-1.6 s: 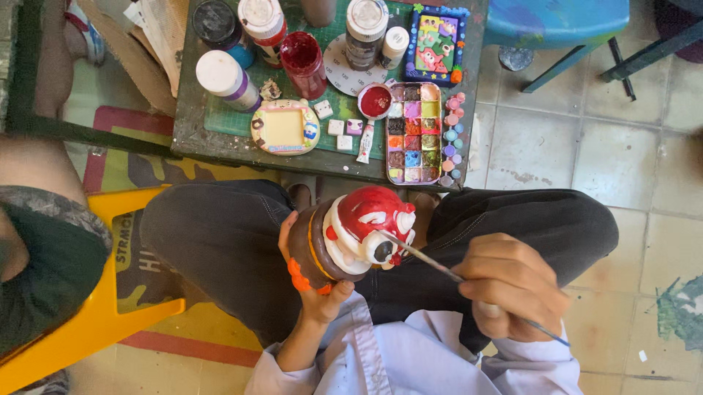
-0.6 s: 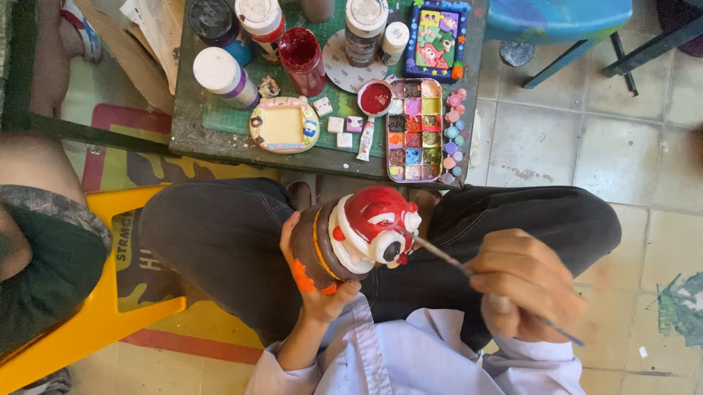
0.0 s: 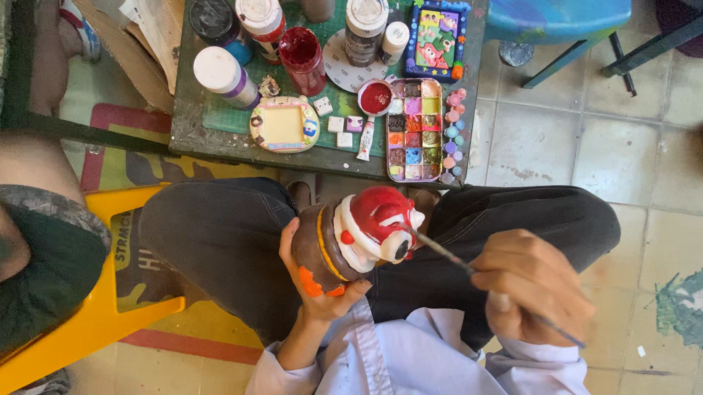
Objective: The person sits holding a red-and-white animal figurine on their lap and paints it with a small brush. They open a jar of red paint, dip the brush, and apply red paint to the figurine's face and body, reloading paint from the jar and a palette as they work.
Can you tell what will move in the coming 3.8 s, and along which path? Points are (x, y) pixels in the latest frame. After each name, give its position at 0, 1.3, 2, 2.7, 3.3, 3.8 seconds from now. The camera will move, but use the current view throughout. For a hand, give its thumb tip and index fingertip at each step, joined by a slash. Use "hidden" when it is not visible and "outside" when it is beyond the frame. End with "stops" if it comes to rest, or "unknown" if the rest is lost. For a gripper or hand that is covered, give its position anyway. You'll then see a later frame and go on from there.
red-and-white animal figurine: (356, 236) (360, 239) (360, 239) (357, 235) (343, 214) (330, 221)
thin blue-handled paintbrush: (497, 286) (509, 244) (512, 241) (556, 236) (504, 123) (431, 95)
left hand: (365, 284)/(295, 222) (374, 287)/(300, 228) (375, 286)/(301, 226) (359, 279)/(298, 219) (327, 248)/(300, 202) (298, 250)/(291, 199)
right hand: (492, 278)/(485, 272) (523, 236)/(510, 233) (527, 232)/(515, 226) (587, 233)/(564, 229) (528, 108)/(512, 117) (436, 91)/(435, 89)

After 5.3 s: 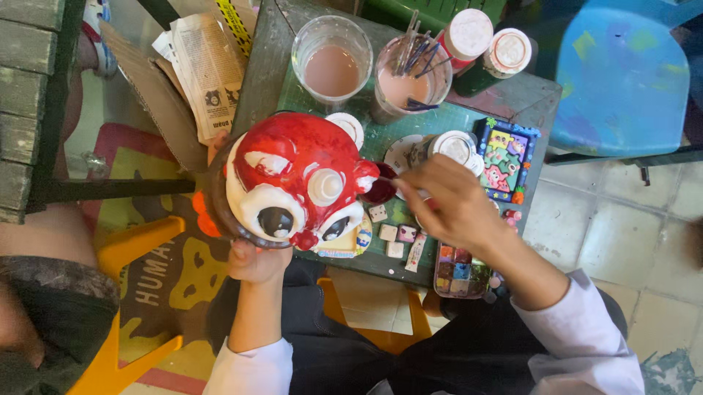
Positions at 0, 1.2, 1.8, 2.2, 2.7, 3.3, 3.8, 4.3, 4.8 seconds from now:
red-and-white animal figurine: (290, 182) (431, 320) (424, 314) (396, 309) (407, 342) (408, 339) (411, 335) stops
thin blue-handled paintbrush: (423, 187) (434, 174) (487, 146) (575, 249) (567, 367) outside outside stops
left hand: (234, 245)/(256, 182) (414, 311)/(436, 275) (412, 306)/(435, 276) (399, 266)/(403, 277) (403, 317)/(417, 303) (416, 303)/(409, 311) stops
right hand: (412, 184)/(413, 181) (427, 178)/(427, 172) (451, 150)/(449, 149) (647, 231)/(600, 245) (617, 368)/(577, 350) outside outside outside outside

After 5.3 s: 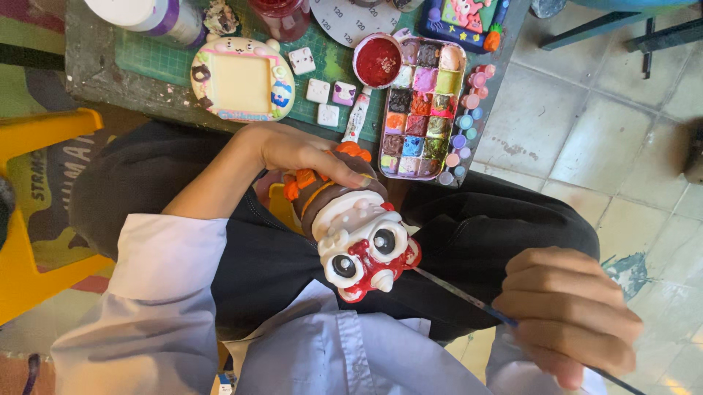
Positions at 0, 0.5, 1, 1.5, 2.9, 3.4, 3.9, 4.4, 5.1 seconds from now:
thin blue-handled paintbrush: (528, 331) (538, 330) (526, 330) (524, 335) (530, 319) (511, 283) (486, 255) (497, 259) (559, 333)
left hand: (358, 184)/(365, 200) (356, 182)/(366, 196) (351, 181)/(358, 197) (351, 188)/(367, 197) (344, 189)/(341, 202) (347, 200)/(343, 207) (351, 205)/(341, 209) (347, 208)/(334, 211) (343, 204)/(380, 191)
right hand: (571, 390)/(520, 319) (586, 393)/(526, 318) (579, 390)/(520, 319) (579, 394)/(519, 319) (568, 378)/(507, 313) (540, 296)/(513, 274) (494, 254)/(489, 244) (513, 254)/(502, 244) (657, 382)/(564, 321)

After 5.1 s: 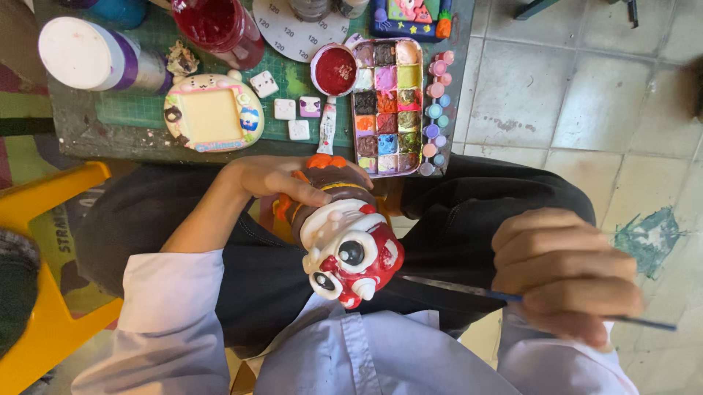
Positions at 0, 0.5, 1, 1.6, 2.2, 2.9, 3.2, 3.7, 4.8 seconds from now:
thin blue-handled paintbrush: (538, 302) (519, 305) (513, 300) (514, 291) (515, 308) (517, 316) (508, 318) (512, 317) (513, 323)
right hand: (634, 337)/(545, 288) (575, 345)/(510, 292) (570, 337)/(517, 287) (570, 335)/(509, 283) (567, 354)/(505, 295) (569, 363)/(508, 300) (559, 362)/(498, 300) (561, 361)/(502, 299) (548, 368)/(498, 302)

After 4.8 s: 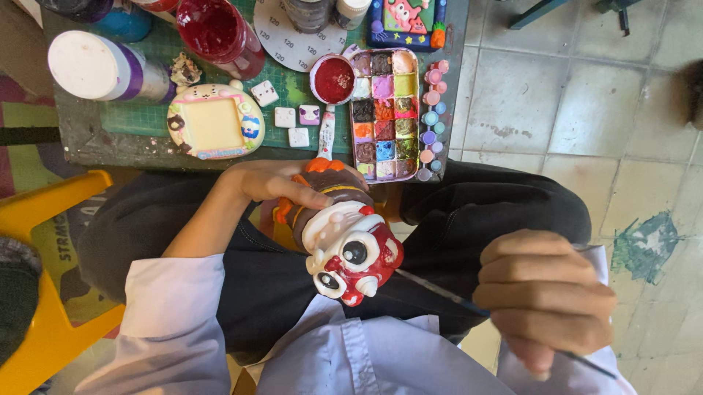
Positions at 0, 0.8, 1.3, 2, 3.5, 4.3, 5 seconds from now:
red-and-white animal figurine: (344, 233) (345, 233) (344, 235) (343, 235) (343, 155) (337, 147) (337, 146)
thin blue-handled paintbrush: (505, 323) (493, 326) (497, 304) (495, 320) (561, 213) (498, 225) (490, 229)
left hand: (323, 204)/(355, 190) (324, 207)/(356, 191) (322, 209)/(355, 190) (321, 211)/(356, 193) (343, 207)/(268, 131) (352, 200)/(255, 133) (351, 196)/(255, 134)
right hand: (538, 364)/(492, 303) (527, 372)/(487, 307) (522, 346)/(488, 295) (520, 353)/(491, 303) (621, 242)/(605, 213) (524, 274)/(514, 226) (508, 270)/(506, 227)

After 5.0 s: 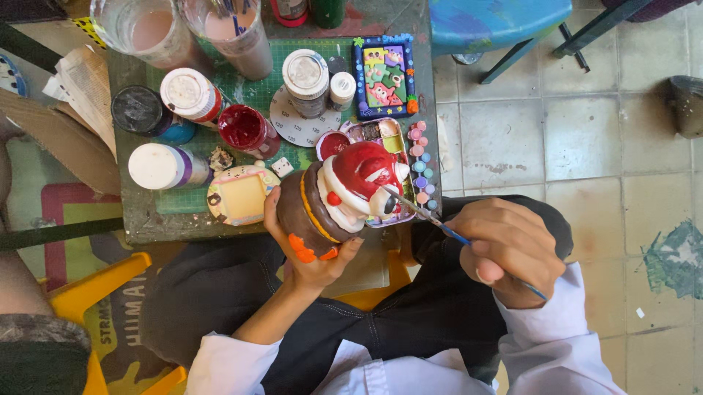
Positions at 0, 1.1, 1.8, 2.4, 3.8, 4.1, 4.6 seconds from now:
red-and-white animal figurine: (339, 197) (340, 198) (340, 199) (340, 199) (332, 177) (327, 182) (325, 185)
thin blue-handled paintbrush: (464, 241) (475, 239) (469, 239) (465, 242) (451, 132) (435, 132) (437, 146)
left hand: (358, 238)/(274, 197) (357, 238)/(274, 192) (356, 240)/(275, 192) (356, 240)/(275, 191) (318, 212)/(309, 172) (307, 221)/(318, 173) (312, 228)/(314, 181)
right hand: (479, 269)/(481, 240) (477, 269)/(496, 241) (459, 268)/(483, 247) (452, 272)/(484, 249) (497, 138)/(471, 135) (468, 143)/(443, 129) (454, 156)/(446, 142)

